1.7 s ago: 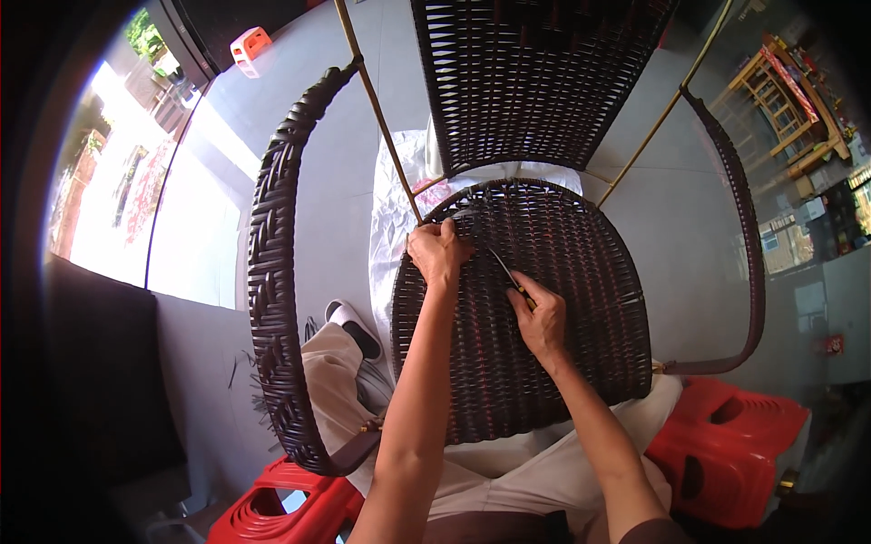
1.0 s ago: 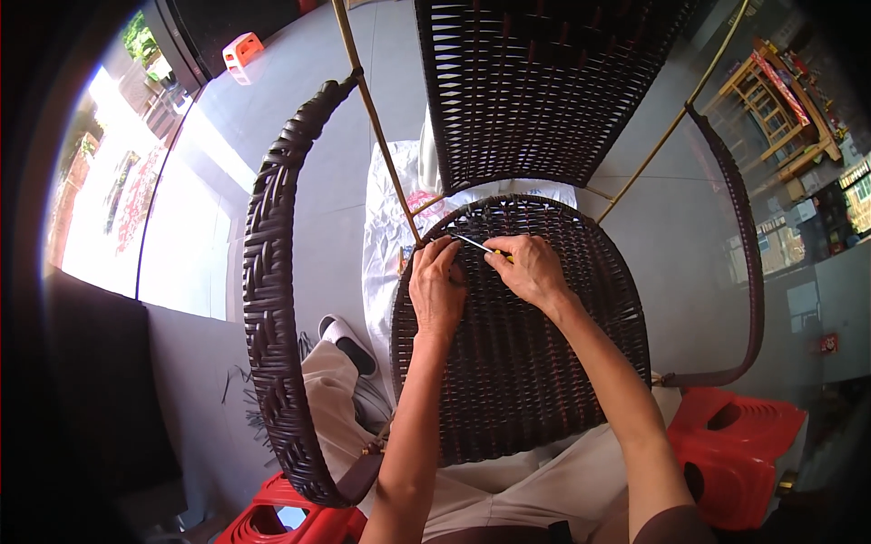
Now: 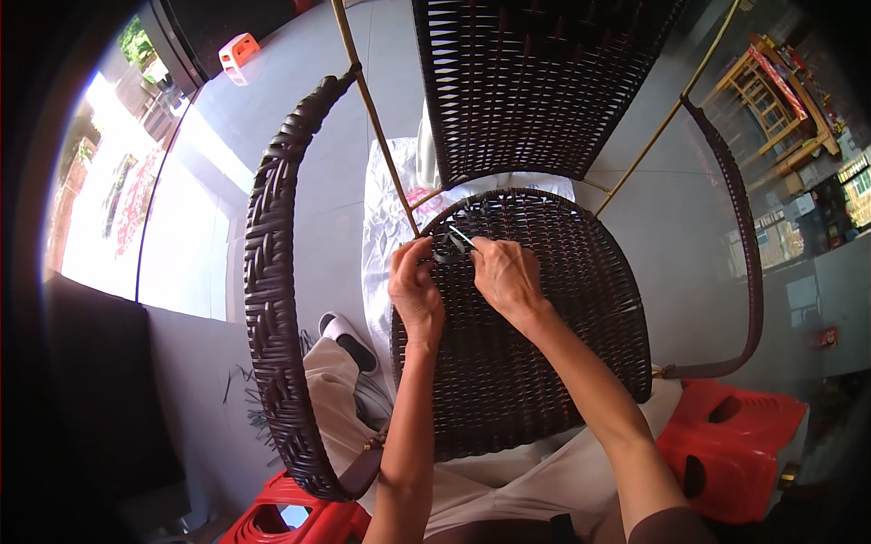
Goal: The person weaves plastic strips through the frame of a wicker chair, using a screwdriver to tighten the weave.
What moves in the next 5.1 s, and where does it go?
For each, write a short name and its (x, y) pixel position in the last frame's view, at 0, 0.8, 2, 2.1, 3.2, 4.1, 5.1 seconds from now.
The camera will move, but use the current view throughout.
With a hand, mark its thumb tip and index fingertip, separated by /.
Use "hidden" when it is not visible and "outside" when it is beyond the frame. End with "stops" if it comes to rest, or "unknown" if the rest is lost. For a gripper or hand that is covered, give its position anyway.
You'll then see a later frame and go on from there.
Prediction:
yellow and black screwdriver: (471, 243) (569, 284) (563, 279) (570, 278) (471, 233) (473, 237) (533, 269)
dark plastic weaving strip: (440, 254) (443, 239) (443, 239) (443, 239) (448, 239) (451, 240) (444, 237)
left hand: (419, 267)/(429, 241) (214, 345)/(225, 345) (441, 214)/(454, 219) (445, 213)/(457, 220) (447, 216)/(461, 215) (449, 226)/(458, 223) (448, 226)/(458, 227)
right hand: (476, 250)/(481, 258) (484, 285)/(484, 264) (565, 288)/(576, 272) (570, 287)/(580, 276) (498, 247)/(483, 230) (487, 261)/(483, 232) (456, 253)/(463, 252)

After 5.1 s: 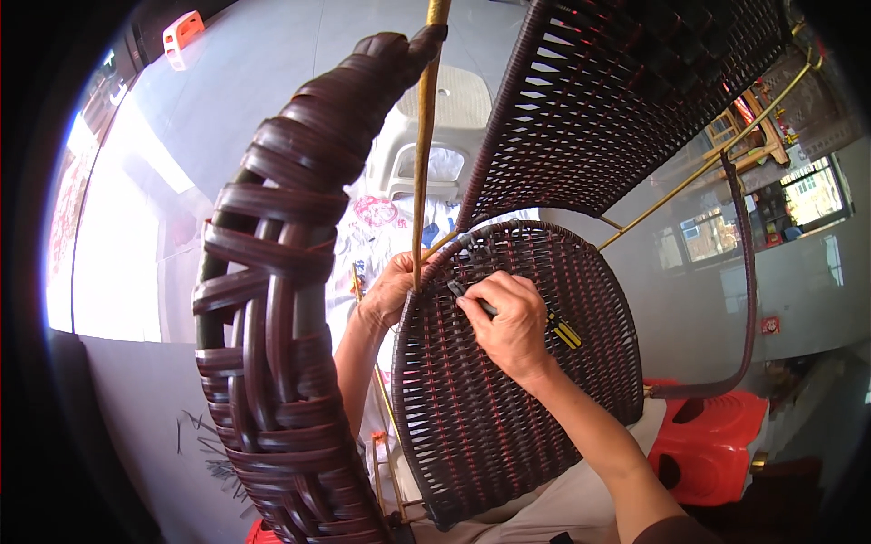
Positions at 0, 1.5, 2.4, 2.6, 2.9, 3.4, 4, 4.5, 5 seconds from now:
dark plastic weaving strip: (463, 294) (449, 260) (464, 271) (458, 266) (462, 268) (463, 279) (444, 258) (454, 263) (466, 302)
left hand: (438, 261)/(448, 261) (439, 264)/(445, 260) (438, 258)/(450, 260) (439, 263)/(450, 255) (440, 264)/(450, 257) (423, 262)/(443, 256) (428, 266)/(439, 269) (407, 282)/(432, 287) (432, 326)/(455, 284)
right hand: (459, 301)/(470, 301) (457, 282)/(462, 287) (465, 281)/(469, 286) (463, 278)/(464, 283) (463, 278)/(465, 280) (462, 262)/(460, 269) (454, 267)/(455, 261) (457, 268)/(458, 264) (457, 305)/(459, 293)

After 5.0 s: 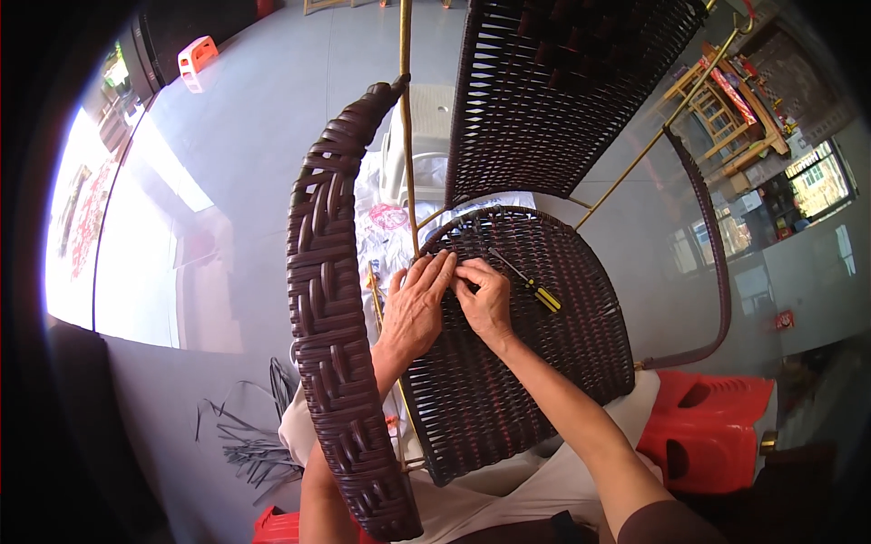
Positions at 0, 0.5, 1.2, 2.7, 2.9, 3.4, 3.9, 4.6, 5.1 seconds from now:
yellow and black screwdriver: (528, 282) (528, 285) (485, 250) (485, 252) stops
right hand: (455, 277)/(455, 267) (533, 300)/(533, 278) (498, 259)/(490, 246) (487, 264)/(482, 251) (488, 267)/(481, 253) (486, 261)/(478, 252) (487, 260)/(478, 254) (491, 254)/(482, 256) (491, 269)/(486, 256)

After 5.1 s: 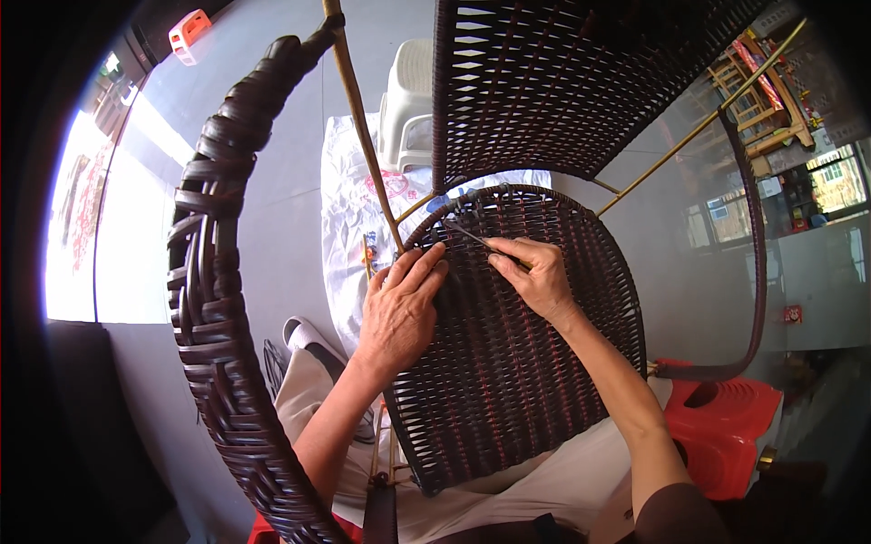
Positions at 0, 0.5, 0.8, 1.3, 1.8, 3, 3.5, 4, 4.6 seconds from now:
yellow and black screwdriver: (490, 246) (530, 232) stops
dark plastic weaving strip: hidden (453, 226) (439, 229) (439, 236) (440, 257) (437, 233) (430, 192) (430, 151) (419, 136)
left hand: (420, 303)/(441, 266) (424, 302)/(442, 264) (424, 302)/(445, 265) (426, 302)/(443, 271) (422, 299)/(435, 277) (431, 187)/(442, 212) (435, 153)/(443, 169) (420, 158)/(426, 169) (412, 150)/(416, 167)
right hand: (491, 259)/(486, 243) (461, 237)/(461, 224) (440, 232)/(443, 227) (442, 229)/(448, 228) (443, 228)/(438, 229) (488, 241)/(494, 235) (472, 278)/(478, 274) (467, 281)/(474, 274) (444, 246)/(447, 233)

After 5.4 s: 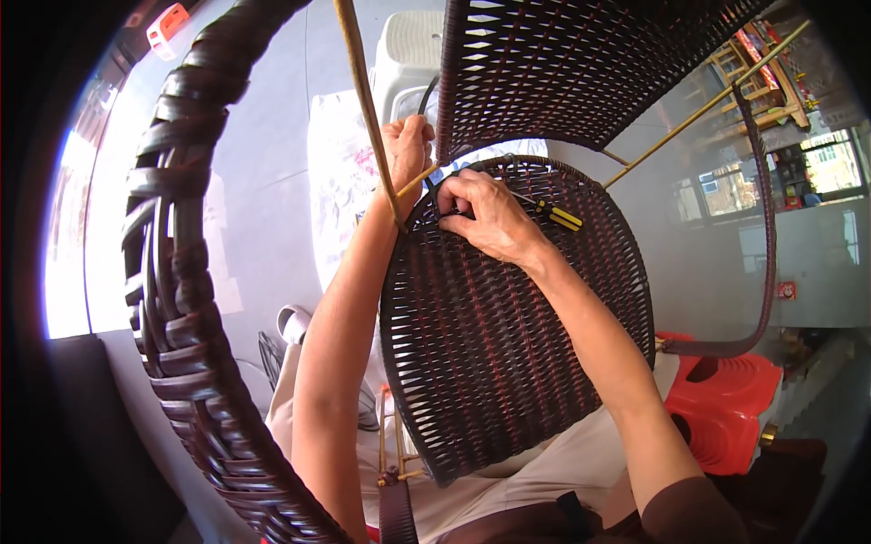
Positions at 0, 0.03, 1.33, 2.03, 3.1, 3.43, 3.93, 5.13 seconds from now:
dark plastic weaving strip: (426, 98) (425, 97) (424, 127) (433, 179) (449, 201) (452, 209) (454, 205) (448, 202)
left hand: (421, 116)/(428, 137) (419, 117)/(426, 137) (427, 111)/(441, 124) (373, 295)/(388, 293) (375, 270)/(396, 276) (378, 271)/(399, 277) (379, 271)/(399, 276) (379, 261)/(395, 263)
right hand: (446, 224)/(450, 210) (446, 225)/(449, 210) (469, 231)/(467, 221) (420, 173)/(430, 169) (454, 202)/(447, 227) (459, 206)/(453, 230) (456, 204)/(452, 221) (448, 197)/(449, 214)

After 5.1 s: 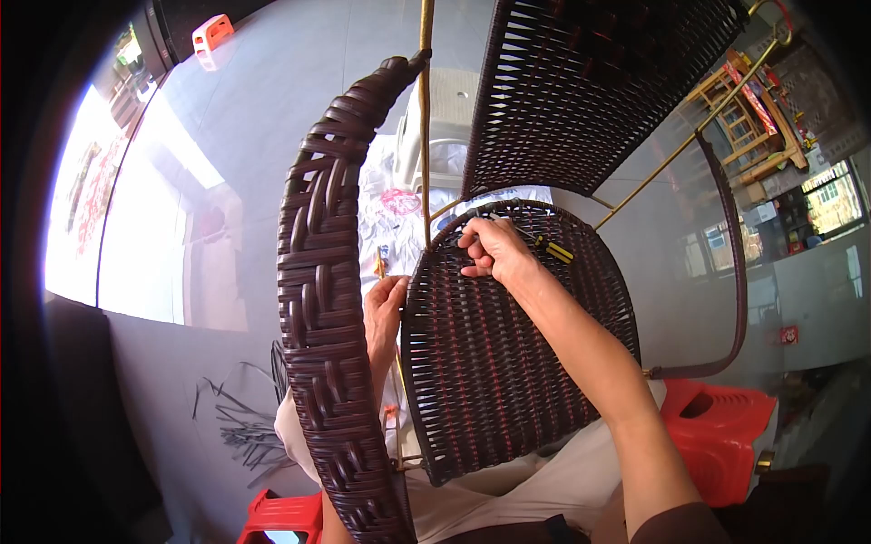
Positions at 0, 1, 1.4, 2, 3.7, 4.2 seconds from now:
dark plastic weaving strip: (464, 234) (463, 231) (470, 227) (415, 178) hidden hidden
left hand: (403, 278)/(414, 283) (447, 226)/(456, 233) (447, 227)/(451, 234) (385, 130)/(383, 140) unknown
right hand: (465, 230)/(464, 244) (466, 235)/(465, 250) (471, 222)/(477, 233) (488, 313)/(496, 287) (478, 290)/(487, 269) (485, 304)/(494, 282)

